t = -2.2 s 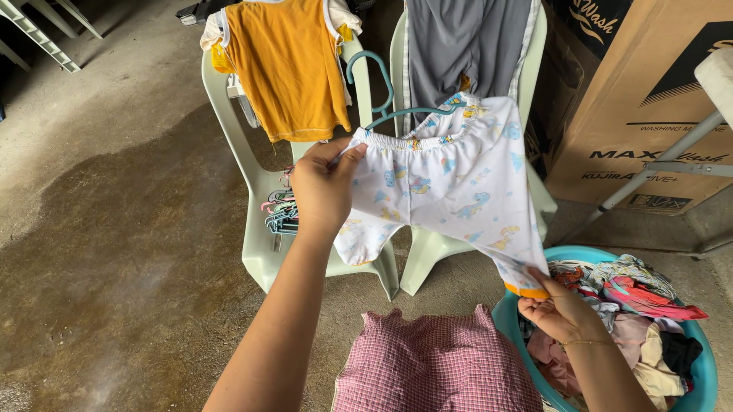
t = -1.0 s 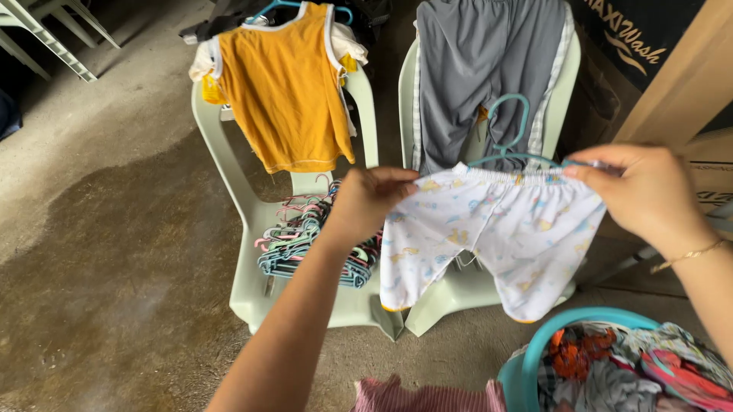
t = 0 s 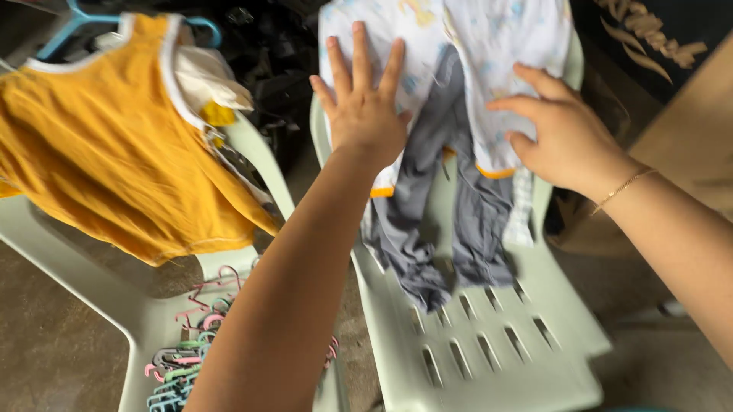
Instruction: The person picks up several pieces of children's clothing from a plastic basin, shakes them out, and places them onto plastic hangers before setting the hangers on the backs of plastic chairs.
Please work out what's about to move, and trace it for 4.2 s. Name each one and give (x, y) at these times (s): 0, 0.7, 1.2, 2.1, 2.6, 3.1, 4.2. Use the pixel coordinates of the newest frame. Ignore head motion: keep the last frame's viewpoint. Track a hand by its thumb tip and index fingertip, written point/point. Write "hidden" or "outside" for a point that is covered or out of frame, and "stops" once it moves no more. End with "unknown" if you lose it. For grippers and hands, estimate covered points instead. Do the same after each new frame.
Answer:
white printed baby pants with orange cuffs: (447, 51) (423, 93) stops
left hand: (405, 115)/(397, 41) outside/(538, 393) outside outside outside outside outside
right hand: (509, 137)/(492, 108) outside outside outside outside outside outside

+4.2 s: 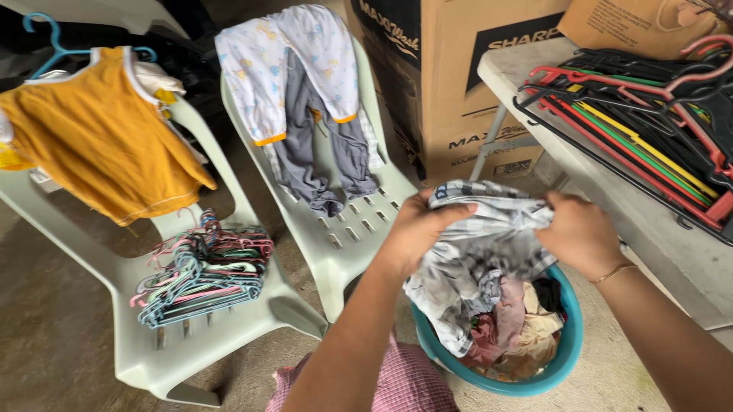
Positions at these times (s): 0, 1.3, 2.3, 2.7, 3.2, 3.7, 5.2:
gray and white plaid shirt: (475, 246) (350, 245) (358, 183) (382, 190) (407, 186) (401, 240) (334, 257)
left hand: (471, 214)/(466, 199) (304, 224)/(295, 217) (374, 240)/(337, 226) (418, 239)/(354, 208) (339, 219)/(338, 220) (268, 226)/(268, 211) (270, 237)/(266, 223)
right hand: (536, 230)/(542, 201) (369, 194)/(355, 191) (394, 116)/(363, 127) (433, 103)/(401, 103) (492, 89)/(452, 91) (511, 181)/(514, 184) (399, 165)/(405, 159)

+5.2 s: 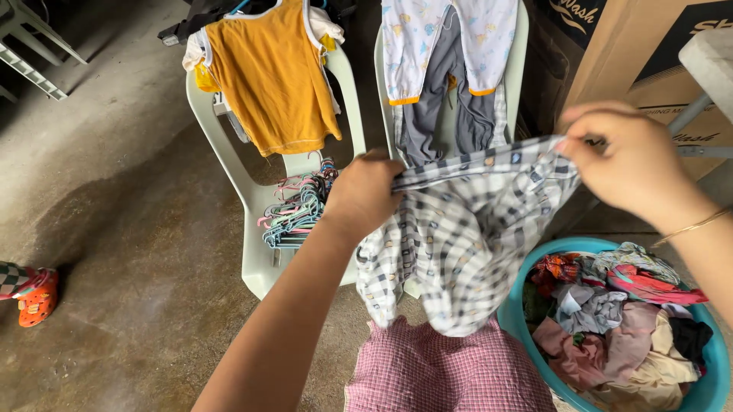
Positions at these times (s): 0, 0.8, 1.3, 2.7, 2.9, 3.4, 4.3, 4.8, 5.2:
gray and white plaid shirt: (464, 229) (458, 217) (419, 226) (405, 202) (416, 207) (451, 223) (501, 223) (484, 228) (490, 193)
teal plastic hanger: hidden hidden hidden (349, 186) (376, 171) (402, 147) (526, 165) (543, 163) (516, 117)
left hand: (403, 195)/(402, 181) (356, 156)/(352, 172) (388, 159)/(395, 148) (372, 188)/(369, 193) (384, 180)/(383, 180) (440, 208)/(438, 189) (437, 164)/(433, 138) (438, 177)/(439, 164) (430, 147)/(423, 135)
right hand: (563, 147)/(571, 143) (565, 162)/(557, 160) (423, 159)/(426, 149) (403, 188)/(394, 170) (410, 198)/(408, 183) (475, 192)/(472, 198) (554, 194)/(570, 193) (583, 208)/(566, 153) (613, 174)/(681, 143)

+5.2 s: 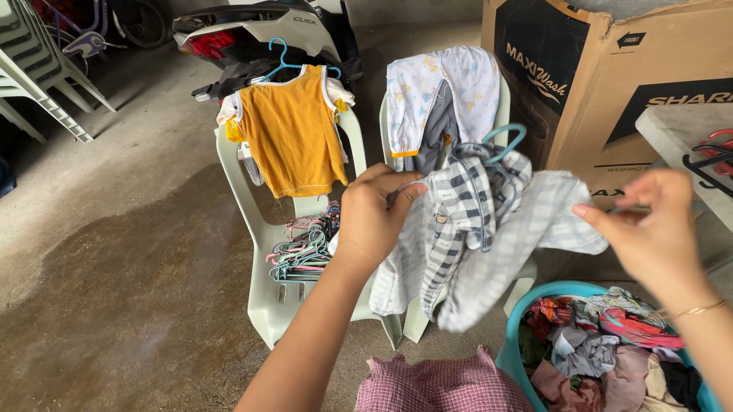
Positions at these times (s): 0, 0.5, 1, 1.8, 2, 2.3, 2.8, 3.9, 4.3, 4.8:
gray and white plaid shirt: (475, 229) (512, 204) (471, 199) (419, 385) (412, 409) outside outside outside stops
teal plastic hanger: (493, 166) (525, 152) (469, 138) (367, 316) (371, 349) (373, 347) (373, 347) (369, 338) stops
left hand: (422, 189)/(416, 178) (450, 190)/(439, 179) (426, 189)/(419, 186) (347, 341)/(342, 340) (355, 363)/(355, 347) (416, 379)/(418, 372) (414, 395)/(425, 389) (424, 375)/(416, 368) (426, 377)/(416, 367) (429, 375)/(419, 372)
right hand: (581, 215)/(633, 190) (473, 248)/(517, 234) (437, 263)/(465, 234) (500, 411)/(501, 382) outside (436, 381)/(444, 378) (450, 362)/(451, 362) (444, 376)/(442, 375) stops

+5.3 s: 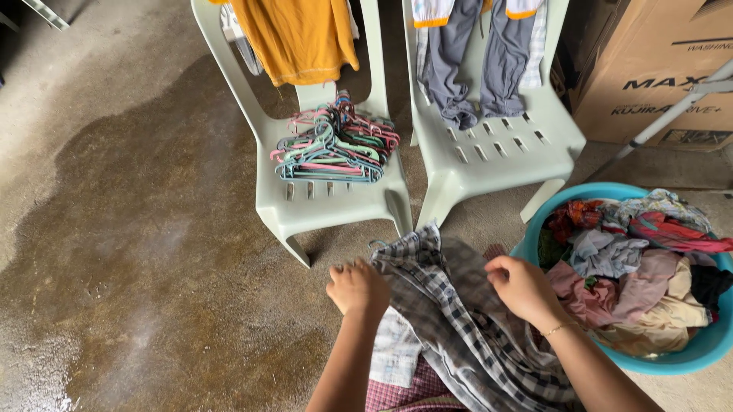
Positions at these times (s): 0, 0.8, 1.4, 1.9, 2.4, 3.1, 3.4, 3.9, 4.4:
gray and white plaid shirt: (458, 320) (443, 320) (443, 320) (443, 321) (443, 319) (444, 320) (444, 321) (447, 322) (448, 317)
left hand: (383, 275)/(363, 277) (464, 305)/(462, 323) (461, 301)/(454, 290) (466, 307)/(466, 304) (472, 309)/(461, 299) (470, 310)/(459, 299) (477, 304)/(459, 294) (477, 309)/(468, 303) (495, 326)/(494, 334)
right hand: (489, 276)/(489, 270) (485, 311)/(487, 298) (476, 308)/(483, 300) (495, 287)/(491, 284) (487, 308)/(481, 301) (489, 307)/(482, 298) (486, 303)/(483, 296) (496, 310)/(501, 306) (514, 315)/(519, 309)

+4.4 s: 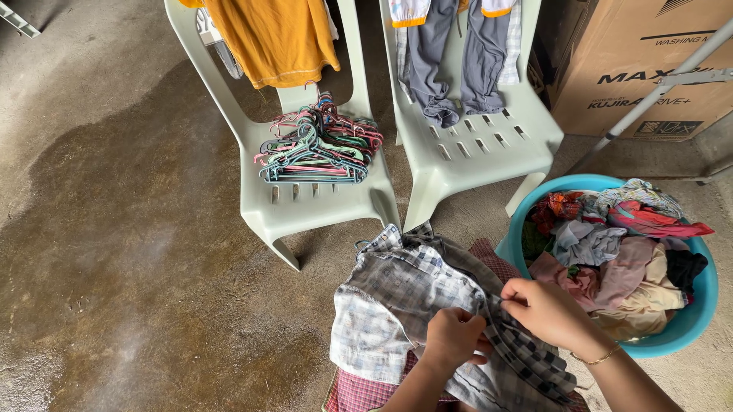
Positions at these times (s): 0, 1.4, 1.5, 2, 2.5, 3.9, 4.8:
left hand: (482, 317)/(482, 326) (497, 332)/(490, 331) (485, 314)/(469, 320) (458, 292)/(458, 293) (461, 296)/(459, 290) (526, 313)/(514, 344) (518, 330)/(494, 314)
right hand: (501, 306)/(505, 301) (506, 309)/(513, 289) (492, 300)/(502, 287) (479, 292)/(479, 290) (481, 293)/(483, 290) (539, 327)/(535, 306) (532, 330)/(527, 323)

